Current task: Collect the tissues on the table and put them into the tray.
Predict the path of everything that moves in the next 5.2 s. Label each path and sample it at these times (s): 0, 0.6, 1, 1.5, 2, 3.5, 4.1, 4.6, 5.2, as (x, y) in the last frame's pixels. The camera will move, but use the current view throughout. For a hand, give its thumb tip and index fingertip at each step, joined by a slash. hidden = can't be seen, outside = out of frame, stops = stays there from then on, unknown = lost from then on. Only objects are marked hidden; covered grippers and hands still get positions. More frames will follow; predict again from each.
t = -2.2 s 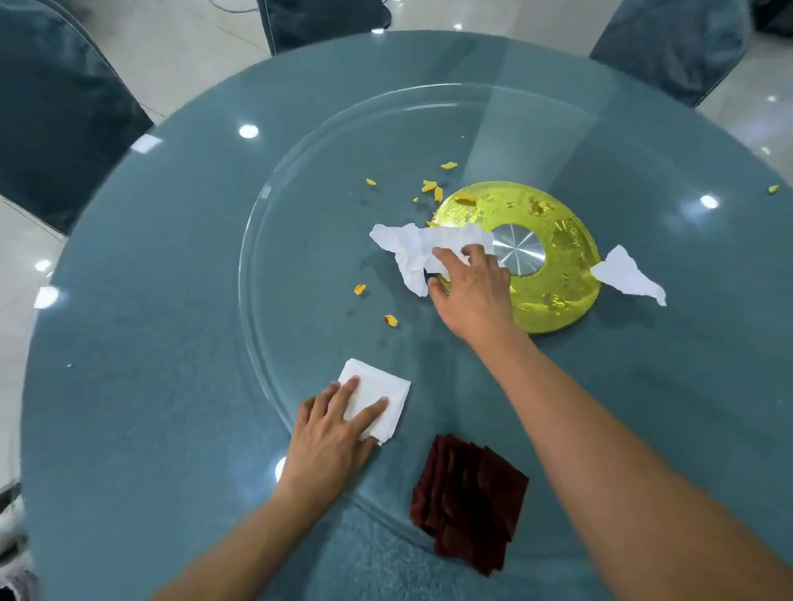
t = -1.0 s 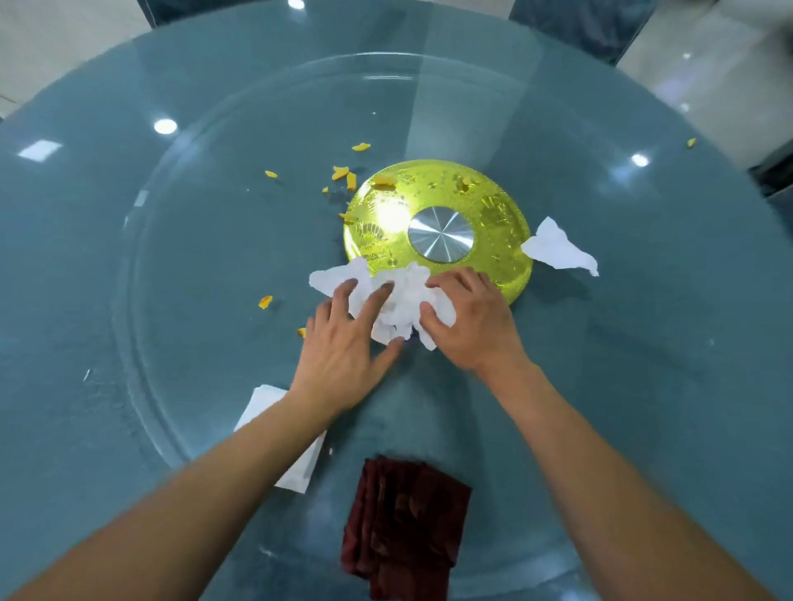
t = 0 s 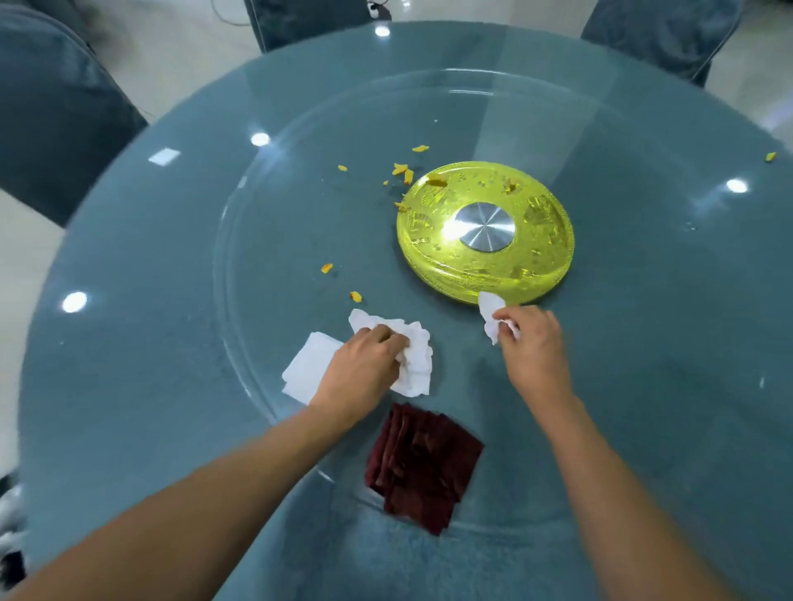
large crumpled white tissue: (399, 349) (113, 569) outside outside outside stops
small torn white tissue: (494, 317) (162, 475) outside outside outside stops
folded white tissue: (311, 367) (311, 367) hidden hidden hidden (338, 381) (136, 561) outside outside
left hand: (381, 367)/(399, 352) outside/(119, 561) outside outside outside (314, 375)/(323, 334) outside/(115, 594) outside outside
right hand: (506, 329)/(496, 318) (194, 481)/(178, 473) outside outside outside (361, 447)/(360, 418) (157, 566)/(170, 527) outside outside

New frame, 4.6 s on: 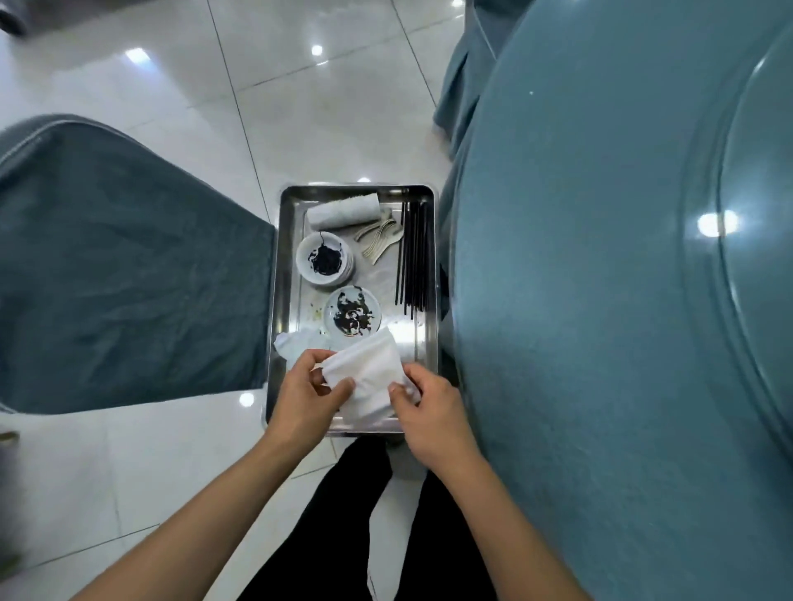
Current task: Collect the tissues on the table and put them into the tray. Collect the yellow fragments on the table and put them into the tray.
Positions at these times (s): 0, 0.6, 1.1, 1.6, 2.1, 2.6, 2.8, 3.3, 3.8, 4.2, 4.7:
folded white tissue: (367, 374) (392, 354) (400, 343) (400, 343) hidden hidden hidden hidden hidden hidden hidden
left hand: (351, 384)/(339, 365) (373, 348)/(369, 341) (366, 356)/(367, 332) (415, 306)/(426, 280) (692, 345)/(683, 320) outside outside outside outside outside outside
right hand: (392, 386)/(390, 385) (409, 363)/(410, 361) (391, 372)/(403, 347) (451, 323)/(464, 282) (759, 370)/outside outside outside outside outside outside outside

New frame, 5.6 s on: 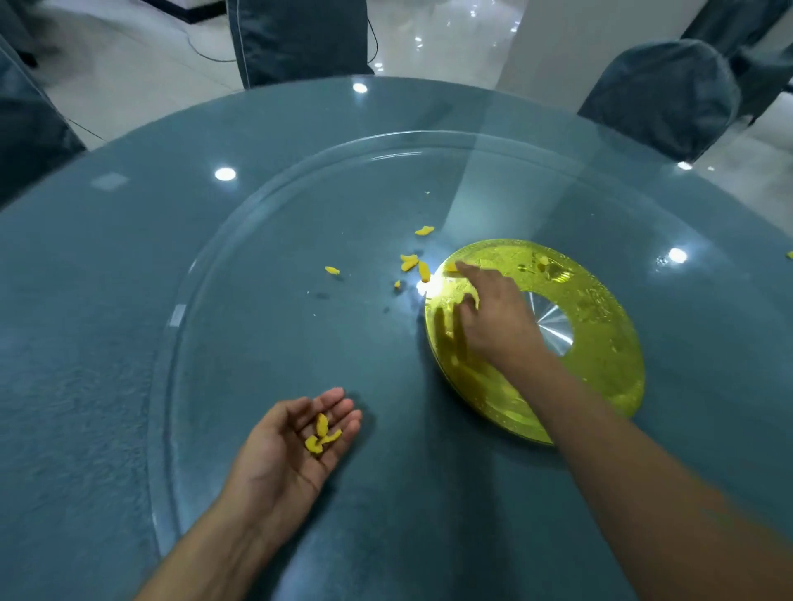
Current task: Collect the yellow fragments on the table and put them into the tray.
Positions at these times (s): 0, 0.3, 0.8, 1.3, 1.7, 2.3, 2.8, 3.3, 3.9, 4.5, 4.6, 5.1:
bunch of yellow fragments: (321, 435) (321, 457) (348, 487) (319, 533) (320, 565) (321, 598) outside outside outside outside outside outside
yellow fragment: (313, 445) (312, 469) hidden hidden hidden hidden hidden hidden hidden hidden hidden hidden
large yellow fragment: (454, 269) (446, 289) (345, 488) (316, 535) (319, 563) (320, 594) (322, 594) hidden hidden hidden hidden hidden
left hand: (317, 403)/(348, 402) (303, 418)/(352, 417) (335, 451)/(379, 445) (310, 487)/(357, 487) (315, 518)/(356, 513) (309, 546)/(358, 546) (322, 546)/(361, 551) (354, 578)/(393, 588) outside outside outside outside
right hand: (466, 299)/(461, 266) (453, 291)/(453, 284) (371, 408)/(373, 409) (422, 378)/(427, 373) (401, 386)/(412, 380) (404, 454)/(409, 449) (397, 392)/(383, 366) (376, 570)/(370, 561) (522, 511)/(521, 495) (502, 591)/(488, 585) (500, 580)/(495, 578) (339, 439)/(328, 401)

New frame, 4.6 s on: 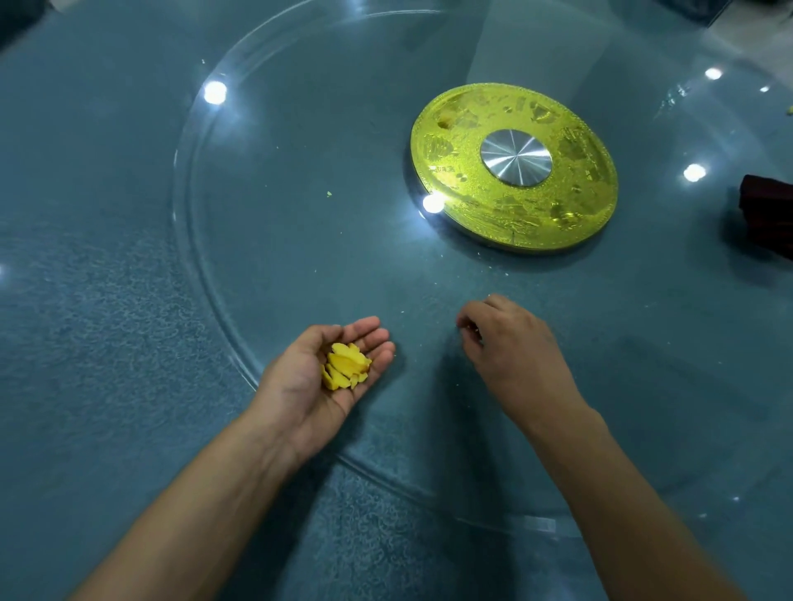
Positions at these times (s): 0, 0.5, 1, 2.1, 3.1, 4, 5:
bunch of yellow fragments: (346, 366) (310, 373) (297, 379) (274, 430) (274, 514) (321, 489) (321, 496)
left hand: (347, 332)/(384, 329) (311, 338)/(344, 334) (302, 344)/(336, 340) (280, 384)/(316, 388) (294, 469)/(332, 487) (323, 454)/(367, 478) (328, 454)/(360, 468)
right hand: (470, 330)/(466, 329) (330, 206)/(319, 182) (392, 349)/(373, 310) (324, 282)/(315, 253) (482, 377)/(516, 350) (384, 384)/(379, 337) (335, 509)/(323, 462)

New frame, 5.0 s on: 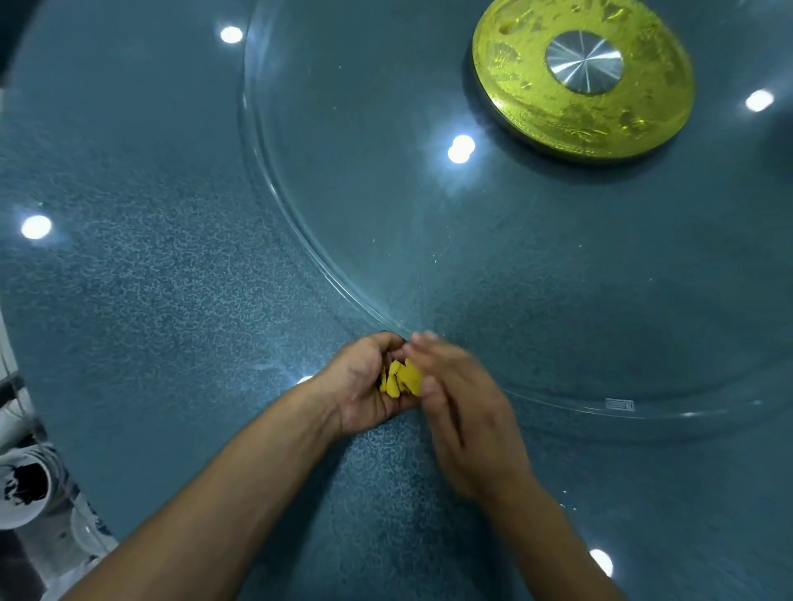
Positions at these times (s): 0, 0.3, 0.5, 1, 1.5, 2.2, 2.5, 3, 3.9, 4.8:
bunch of yellow fragments: (401, 378) (411, 374) (402, 378) (407, 374) (370, 414) (42, 545) outside outside outside outside
left hand: (404, 346)/(436, 355) (408, 353)/(443, 361) (403, 342)/(438, 351) (401, 346)/(434, 357) (380, 385)/(398, 409) (28, 499)/(84, 489) outside outside outside outside
right hand: (427, 374)/(410, 342) (434, 264)/(432, 235) (430, 366)/(408, 340) (452, 322)/(445, 297) (368, 399)/(361, 392) (50, 390)/(64, 353) (31, 278)/(20, 232) (51, 248)/(50, 219) (61, 321)/(73, 293) outside

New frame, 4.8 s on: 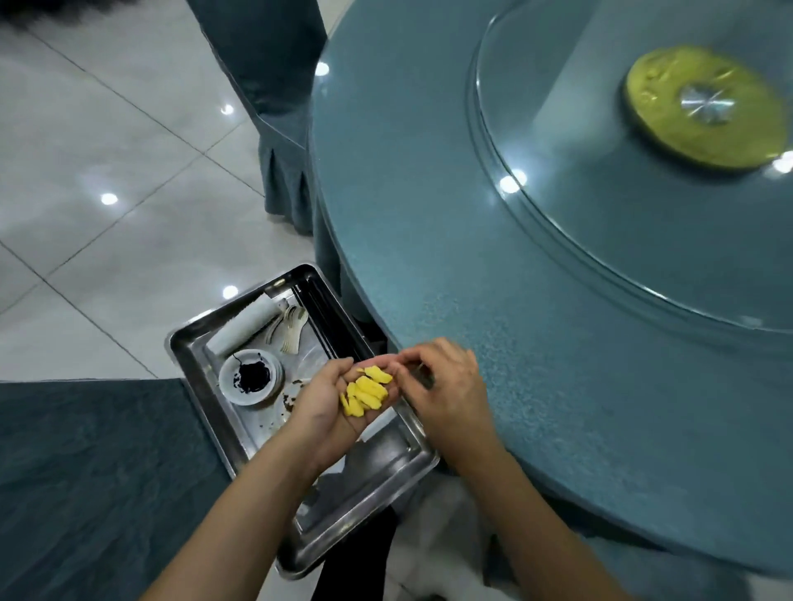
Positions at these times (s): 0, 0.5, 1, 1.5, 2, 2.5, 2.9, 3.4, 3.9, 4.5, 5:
bunch of yellow fragments: (365, 390) outside outside outside outside outside outside outside outside outside outside
left hand: (354, 363)/(398, 364) outside outside outside outside outside outside outside outside outside outside
right hand: (396, 365)/(400, 362) outside outside outside unknown

